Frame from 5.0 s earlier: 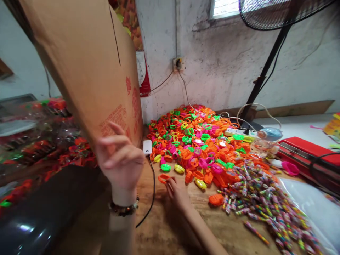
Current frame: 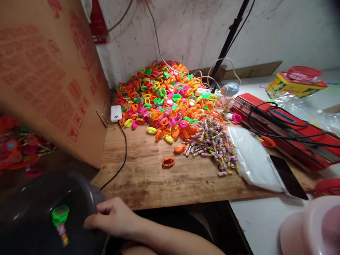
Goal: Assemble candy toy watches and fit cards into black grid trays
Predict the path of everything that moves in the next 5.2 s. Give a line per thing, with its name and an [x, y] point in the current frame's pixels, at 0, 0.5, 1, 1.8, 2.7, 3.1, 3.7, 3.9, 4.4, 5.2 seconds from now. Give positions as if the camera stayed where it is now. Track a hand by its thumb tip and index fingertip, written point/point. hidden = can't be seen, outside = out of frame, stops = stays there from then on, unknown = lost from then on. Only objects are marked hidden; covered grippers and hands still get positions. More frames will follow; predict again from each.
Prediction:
translucent purple basin: [50, 216] [120, 217] [124, 134] stops
orange toy watch: [168, 163] [168, 163] [168, 163] [177, 163] [181, 143] [186, 144] [182, 151] [181, 152] [158, 153] [115, 137]
orange toy watch: [180, 149] [180, 149] [180, 149] [180, 149] [180, 149] [180, 149] [180, 149] [180, 149] [180, 149] [175, 143]
wrapped candy roll: hidden hidden hidden [187, 152] [202, 155] [198, 148] [192, 150] [186, 151] [171, 154] [120, 129]
right hand: [80, 224]/[97, 227] [180, 192]/[184, 199] [185, 180]/[178, 170] [192, 153]/[188, 150] [202, 154]/[200, 150] [199, 148]/[195, 144] [195, 152]/[193, 144] [188, 155]/[191, 146] [179, 156]/[178, 147] [190, 149]/[187, 141]

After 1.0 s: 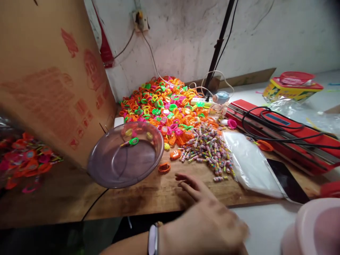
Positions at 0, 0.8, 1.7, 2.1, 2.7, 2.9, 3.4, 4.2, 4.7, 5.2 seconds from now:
orange toy watch: [164, 168] [172, 167] [175, 147] [176, 147] [174, 153] [173, 155] [153, 156] [118, 142] stops
wrapped candy roll: hidden [185, 158] [196, 160] [189, 153] [185, 155] [179, 157] [166, 160] [121, 138] stops
wrapped candy roll: hidden hidden hidden hidden [176, 144] [176, 144] [176, 144] [182, 146] [180, 145] [178, 158]
left hand: [235, 233]/[235, 232] [174, 173]/[175, 165] [178, 149]/[178, 145] [176, 147]/[176, 141] [176, 157]/[177, 146] [175, 157]/[177, 148] [155, 151]/[153, 144] [173, 151]/[173, 150] [173, 152]/[176, 154] [171, 156]/[172, 162]
right hand: [177, 182]/[171, 173] [188, 159]/[185, 156] [193, 158]/[192, 155] [186, 152]/[184, 148] [185, 155]/[182, 148] [179, 159]/[181, 151] [172, 160]/[172, 152] [186, 154]/[184, 148] [183, 150]/[179, 144] [176, 156]/[179, 156]

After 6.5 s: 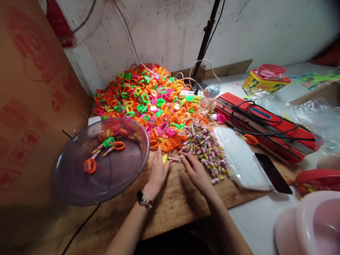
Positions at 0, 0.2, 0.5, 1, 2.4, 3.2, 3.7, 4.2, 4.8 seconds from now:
yellow toy watch: [165, 159] [168, 160] [171, 160] [167, 162] [97, 168] stops
orange toy watch: hidden hidden hidden hidden [162, 144] [174, 166] [156, 178] [88, 157] [88, 157]
orange toy watch: hidden hidden hidden hidden hidden hidden hidden [166, 142] [169, 153]
wrapped candy roll: [174, 159] [177, 160] [178, 159] [176, 163] [99, 157] stops
wrapped candy roll: hidden hidden hidden hidden [186, 163] [181, 169] [166, 182] [99, 149] [99, 149]
left hand: [167, 159]/[163, 147] [168, 164]/[169, 161] [171, 166]/[174, 163] [168, 167]/[172, 165] [168, 153]/[172, 150] [176, 169]/[178, 173] [157, 175]/[154, 173] [171, 146]/[172, 147] [174, 154]/[167, 147]
right hand: [183, 159]/[179, 155] [180, 162]/[175, 158] [181, 163]/[175, 156] [176, 169]/[173, 160] [186, 159]/[181, 154] [176, 170]/[182, 170] [167, 181]/[167, 179] [186, 163]/[183, 163] [183, 160]/[179, 153]

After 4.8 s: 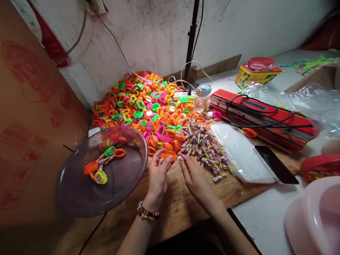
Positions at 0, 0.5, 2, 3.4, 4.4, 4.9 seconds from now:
orange toy watch: [168, 156] [169, 160] [112, 177] stops
orange toy watch: hidden hidden [157, 147] [170, 175] [133, 160] [133, 160]
wrapped candy roll: [181, 159] [181, 161] [124, 169] stops
wrapped candy roll: hidden hidden [181, 153] [177, 174] [119, 163] [119, 163]
left hand: [172, 157]/[165, 150] [174, 163]/[167, 158] [160, 154]/[162, 151] [170, 182]/[173, 179] [172, 146]/[168, 142] [179, 162]/[181, 156]
right hand: [182, 162]/[177, 155] [181, 165]/[179, 157] [187, 158]/[182, 155] [175, 183]/[175, 171] [197, 167]/[192, 163] [188, 158]/[183, 152]

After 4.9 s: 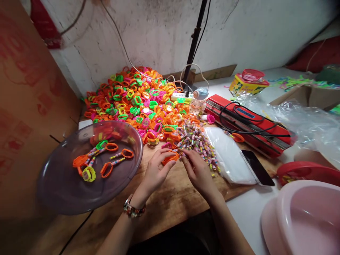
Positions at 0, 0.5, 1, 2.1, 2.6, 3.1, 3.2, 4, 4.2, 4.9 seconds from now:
orange toy watch: [171, 157] [171, 160] [113, 154] [98, 159] stops
pink toy watch: [166, 146] [166, 148] [166, 148] [165, 159] [168, 166] [161, 177] [158, 178] [101, 172] stops
wrapped candy roll: [181, 154] [179, 160] [124, 145] [102, 150] hidden hidden hidden hidden hidden hidden
wrapped candy roll: hidden hidden hidden [173, 155] [165, 167] [145, 165] [141, 164] [108, 161] stops
left hand: [174, 160]/[176, 155] [172, 164]/[173, 166] [128, 161]/[122, 153] [169, 161]/[169, 151] [171, 169]/[170, 161] [165, 175]/[168, 176] [163, 176]/[165, 175] [161, 163]/[162, 155] [168, 162]/[168, 163] [166, 165]/[168, 168]
right hand: [183, 157]/[178, 151] [176, 166]/[177, 157] [174, 161]/[171, 152] [176, 159]/[170, 151] [174, 171]/[172, 162] [166, 179]/[171, 182] [164, 179]/[168, 185] [186, 158]/[182, 159] [182, 158]/[179, 157] [171, 165]/[169, 156]

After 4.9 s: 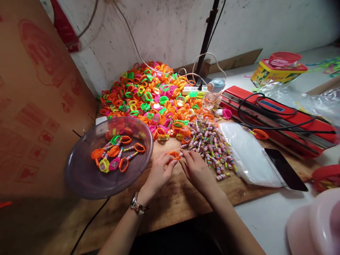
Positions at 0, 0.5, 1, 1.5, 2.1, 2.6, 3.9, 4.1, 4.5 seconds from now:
orange toy watch: [174, 156] [170, 167] [98, 158] stops
orange toy watch: hidden hidden hidden [165, 141] [177, 155] [177, 159] [137, 162] stops
yellow toy watch: [163, 137] [163, 137] [167, 141] [172, 144] [174, 146] [174, 146] [177, 144] [177, 146] [179, 152]
pink toy watch: hidden hidden [161, 129] [169, 135] [170, 138] stops
wrapped candy roll: [182, 154] [144, 151] [103, 147] stops
wrapped candy roll: hidden hidden hidden [189, 143] [187, 154] [185, 155] [138, 151] stops
wrapped candy roll: hidden hidden hidden hidden [187, 168] hidden [184, 169] [183, 168] [190, 158]
left hand: [176, 160]/[178, 163] [169, 166]/[172, 169] [168, 142]/[168, 131] [168, 141]/[166, 135] [177, 149]/[180, 149] [175, 152]/[179, 153] [178, 148]/[180, 149] [182, 149]/[178, 147] [182, 155]/[178, 146]
right hand: [181, 160]/[179, 151] [175, 168]/[177, 169] [192, 141]/[188, 139] [196, 148]/[189, 142] [190, 158]/[184, 151] [183, 162]/[182, 146] [190, 169]/[184, 162] [189, 171]/[182, 163] [191, 162]/[188, 154]

